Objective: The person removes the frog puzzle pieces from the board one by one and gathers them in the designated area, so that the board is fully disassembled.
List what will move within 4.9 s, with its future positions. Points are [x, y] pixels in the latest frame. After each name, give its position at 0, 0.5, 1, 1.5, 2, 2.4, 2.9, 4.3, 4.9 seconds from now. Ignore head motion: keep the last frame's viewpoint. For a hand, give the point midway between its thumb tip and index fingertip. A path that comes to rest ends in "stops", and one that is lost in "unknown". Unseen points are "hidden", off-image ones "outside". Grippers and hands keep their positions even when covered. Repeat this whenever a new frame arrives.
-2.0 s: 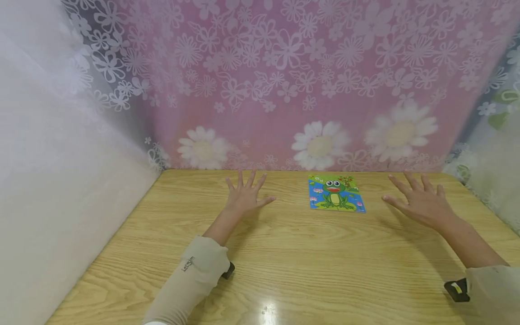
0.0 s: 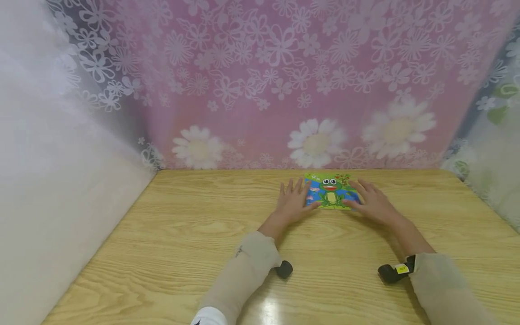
frog puzzle board: [331, 191] [331, 191] [331, 191] [326, 193] [318, 196] [313, 199] [305, 204] [287, 213] [280, 216]
green and blue puzzle piece: [314, 181] [314, 180] [314, 180] [309, 183] [301, 185] [296, 188] [287, 191] [269, 200] [265, 203]
puzzle piece with frog eyes: [329, 181] [330, 181] [330, 181] [324, 183] [316, 186] [311, 188] [304, 192] [286, 200] [280, 203]
green puzzle piece with tree: [343, 181] [344, 180] [345, 180] [339, 182] [332, 185] [327, 187] [319, 191] [301, 199] [296, 202]
right hand: [351, 191] [350, 196] [349, 198] [344, 200] [336, 204] [331, 207] [324, 211] [309, 222] [303, 226]

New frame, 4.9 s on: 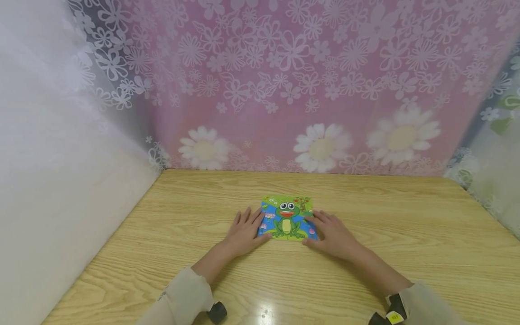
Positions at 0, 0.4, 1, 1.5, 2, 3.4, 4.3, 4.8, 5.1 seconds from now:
frog puzzle board: [287, 218] [283, 221] [276, 225] [272, 228] [267, 231] [262, 236] stops
green and blue puzzle piece: [271, 204] [266, 206] [260, 210] [256, 213] [252, 215] [247, 218] stops
puzzle piece with frog eyes: [287, 205] [283, 208] [276, 212] [273, 214] [269, 216] [263, 219] stops
green puzzle piece with tree: [302, 204] [299, 207] [292, 211] [289, 213] [285, 216] stops
right hand: [309, 228] [305, 231] [298, 236] [295, 239] [291, 243] [277, 235] [254, 215] stops

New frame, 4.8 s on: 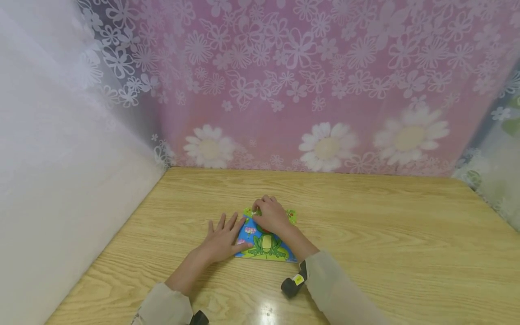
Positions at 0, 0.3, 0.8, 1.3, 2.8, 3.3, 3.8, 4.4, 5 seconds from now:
green and blue puzzle piece: [252, 217] [252, 216] [252, 216] [253, 216] [255, 216] [278, 213] [298, 214] [312, 216] [313, 218]
right hand: [259, 214] [259, 214] [259, 213] [259, 214] [262, 215] [280, 212] [303, 210] [317, 214] [318, 216]

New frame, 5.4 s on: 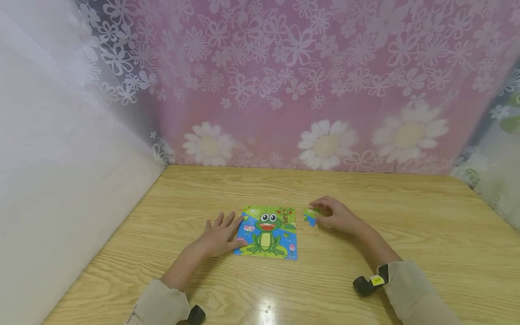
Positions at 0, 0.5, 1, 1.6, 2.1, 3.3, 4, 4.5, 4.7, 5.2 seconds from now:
puzzle piece with frog eyes: [269, 216] [269, 216] [269, 216] [268, 216] [268, 216] [267, 215] [285, 212] [312, 212] [321, 212] [335, 213]
right hand: [317, 211] [291, 210] [276, 213] [276, 211] [274, 215] [274, 214] [291, 210] [318, 209] [327, 210] [342, 213]

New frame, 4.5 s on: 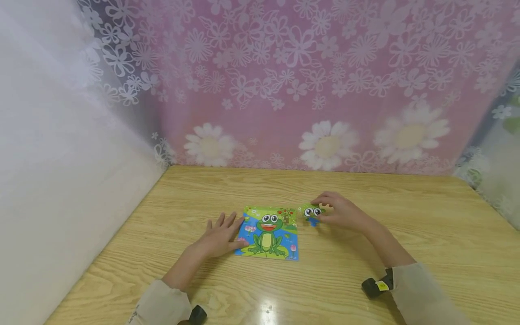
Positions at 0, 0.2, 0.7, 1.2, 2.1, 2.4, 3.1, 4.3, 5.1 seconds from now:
puzzle piece with frog eyes: [313, 212] [322, 212] [336, 214] [337, 216] [338, 218] [337, 217] hidden [340, 218] [340, 218]
right hand: [319, 210] [328, 211] [343, 214] [344, 216] [344, 218] [343, 217] [301, 214] [289, 216] [289, 215]

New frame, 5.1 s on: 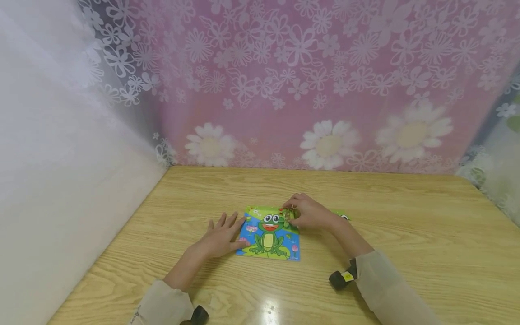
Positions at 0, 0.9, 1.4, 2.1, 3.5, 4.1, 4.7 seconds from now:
green puzzle piece with tree: [288, 215] [320, 213] [344, 213] [362, 217] [364, 220] [364, 221] hidden
right hand: [290, 215] [326, 211] [350, 212] [368, 215] [369, 218] [369, 218] [339, 210]

